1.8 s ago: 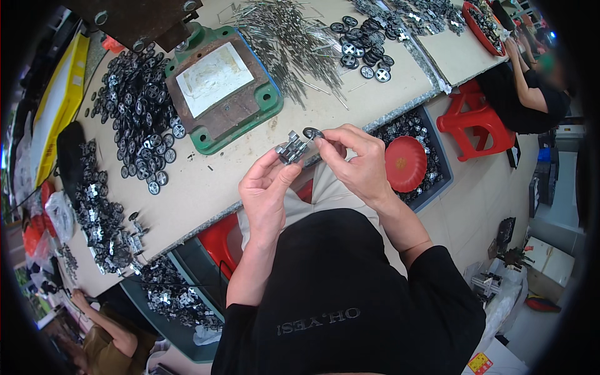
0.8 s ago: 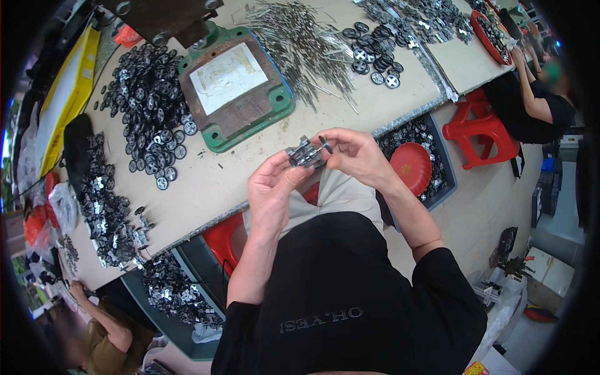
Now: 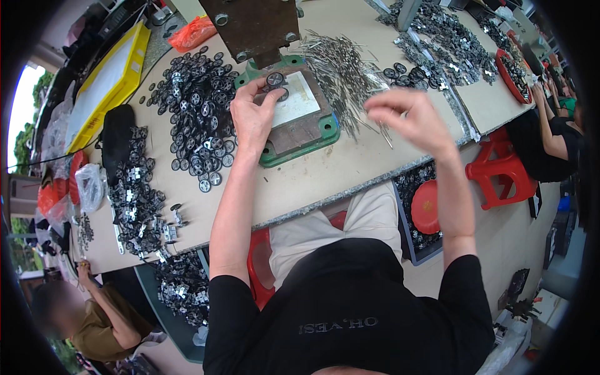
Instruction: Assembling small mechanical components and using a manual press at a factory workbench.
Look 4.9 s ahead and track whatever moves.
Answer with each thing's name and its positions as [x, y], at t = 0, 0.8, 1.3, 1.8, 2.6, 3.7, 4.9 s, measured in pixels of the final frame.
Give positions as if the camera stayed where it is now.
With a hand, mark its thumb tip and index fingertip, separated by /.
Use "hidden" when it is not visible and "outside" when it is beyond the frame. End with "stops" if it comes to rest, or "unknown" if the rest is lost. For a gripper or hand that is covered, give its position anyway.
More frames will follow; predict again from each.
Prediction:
small metal chassis with axle and wheel: [272, 90] [275, 90] [270, 98] [131, 182] hidden hidden hidden
black spoked toy wheel: hidden hidden hidden hidden [296, 177] [319, 170] [322, 173]
left hand: [278, 93]/[269, 82] [284, 93]/[272, 85] [280, 97]/[271, 90] [141, 175]/[126, 168] [298, 179]/[301, 166] [320, 176]/[318, 156] [317, 174]/[322, 159]

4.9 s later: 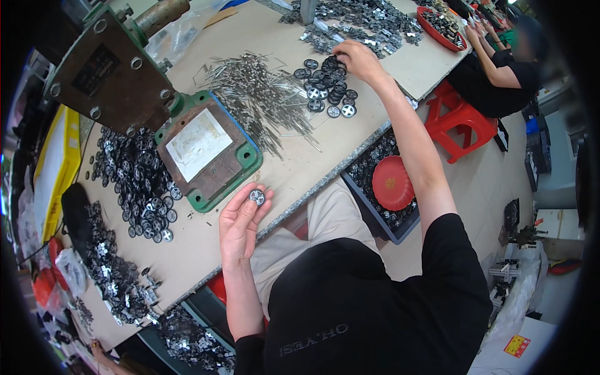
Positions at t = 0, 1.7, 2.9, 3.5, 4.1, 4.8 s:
black spoked toy wheel: [257, 197] [263, 197] [265, 199] [271, 200] stops
thin metal axle rod: [260, 186] [271, 183] [274, 188] [279, 190] stops
small metal chassis: hidden [278, 159] [278, 166] stops
left hand: [251, 200]/[254, 183] [264, 201]/[258, 186] [265, 204]/[259, 188] [268, 205]/[264, 190] stops
right hand: [341, 56]/[333, 49] [287, 168]/[282, 161] [285, 178]/[284, 176] [288, 183]/[289, 178] [289, 180]/[283, 170] [288, 174]/[282, 172]

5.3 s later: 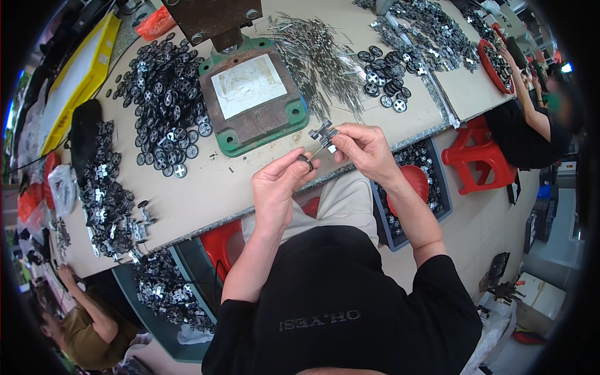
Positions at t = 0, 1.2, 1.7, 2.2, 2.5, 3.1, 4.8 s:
black spoked toy wheel: [306, 162] [295, 159] [304, 160] [310, 164] [312, 166] [309, 164] [250, 79]
thin metal axle rod: [316, 153] [315, 147] [323, 146] [330, 150] [334, 153] [331, 154] hidden
small metal chassis: [325, 134] [305, 151] [313, 151] [320, 154] [322, 155] [318, 156] [239, 73]
black spoked toy wheel: [386, 101] [386, 101] [396, 106] [361, 126] [343, 145] [336, 150] [244, 63]
left hand: [301, 163]/[301, 148] [291, 161]/[293, 142] [295, 159]/[303, 145] [305, 163]/[314, 148] [309, 164]/[316, 149] [308, 167]/[310, 151] [244, 79]/[236, 66]
right hand: [333, 138]/[325, 138] [348, 127]/[344, 120] [393, 111]/[394, 99] [365, 134]/[358, 119] [349, 149]/[332, 135] [337, 151]/[328, 149] unknown

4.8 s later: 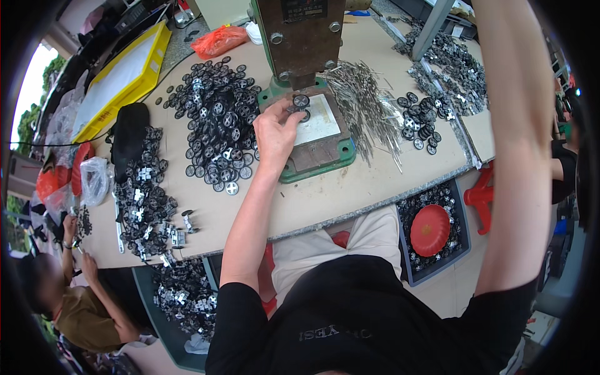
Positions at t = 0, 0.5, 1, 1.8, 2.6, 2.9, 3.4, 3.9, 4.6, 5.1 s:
small metal chassis: [295, 109] [293, 112] [150, 171] [184, 161] stops
black spoked toy wheel: hidden hidden [233, 184] [232, 186] [341, 193] stops
black spoked toy wheel: hidden hidden hidden hidden hidden hidden hidden [404, 132] [383, 149] [383, 149]
left hand: [299, 114]/[292, 102] [299, 116]/[294, 103] [148, 163]/[139, 150] [241, 188]/[229, 177] [333, 193]/[343, 181] [336, 193]/[345, 181] [335, 189]/[343, 176] [337, 189]/[344, 176] unknown

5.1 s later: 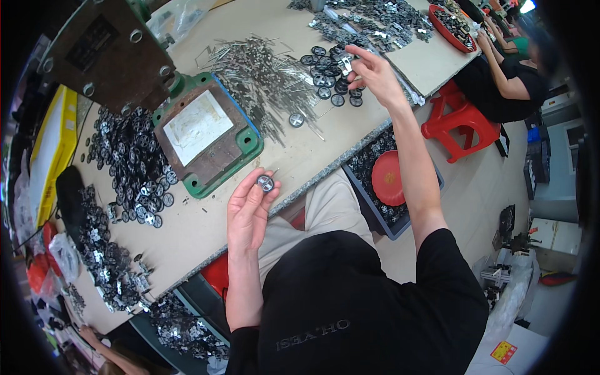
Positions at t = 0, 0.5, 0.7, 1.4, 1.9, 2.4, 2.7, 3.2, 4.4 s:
black spoked toy wheel: [265, 183] [263, 181] [264, 180] [269, 185] [267, 188] [278, 187] [277, 187] [267, 185] [267, 188]
black spoked toy wheel: [296, 120] [296, 120] [296, 120] [296, 120] [296, 120] [296, 120] [296, 120] [297, 118] [284, 160]
small metal chassis: [345, 65] [290, 140] [287, 144] [287, 151] [289, 156] [282, 172] [280, 174] [274, 176] [275, 176]
left hand: [255, 187]/[260, 169] [258, 185]/[258, 168] [258, 185]/[257, 168] [261, 188]/[264, 172] [267, 191]/[258, 175] [272, 191]/[270, 175] [272, 188]/[270, 171] [257, 188]/[267, 174] [263, 189]/[265, 174]
right hand: [354, 61]/[345, 49] [299, 141]/[284, 123] [298, 145]/[284, 127] [293, 161]/[284, 132] [294, 171]/[284, 146] [292, 183]/[277, 160] [289, 181]/[278, 166] [304, 124]/[290, 112] [288, 171]/[277, 160]

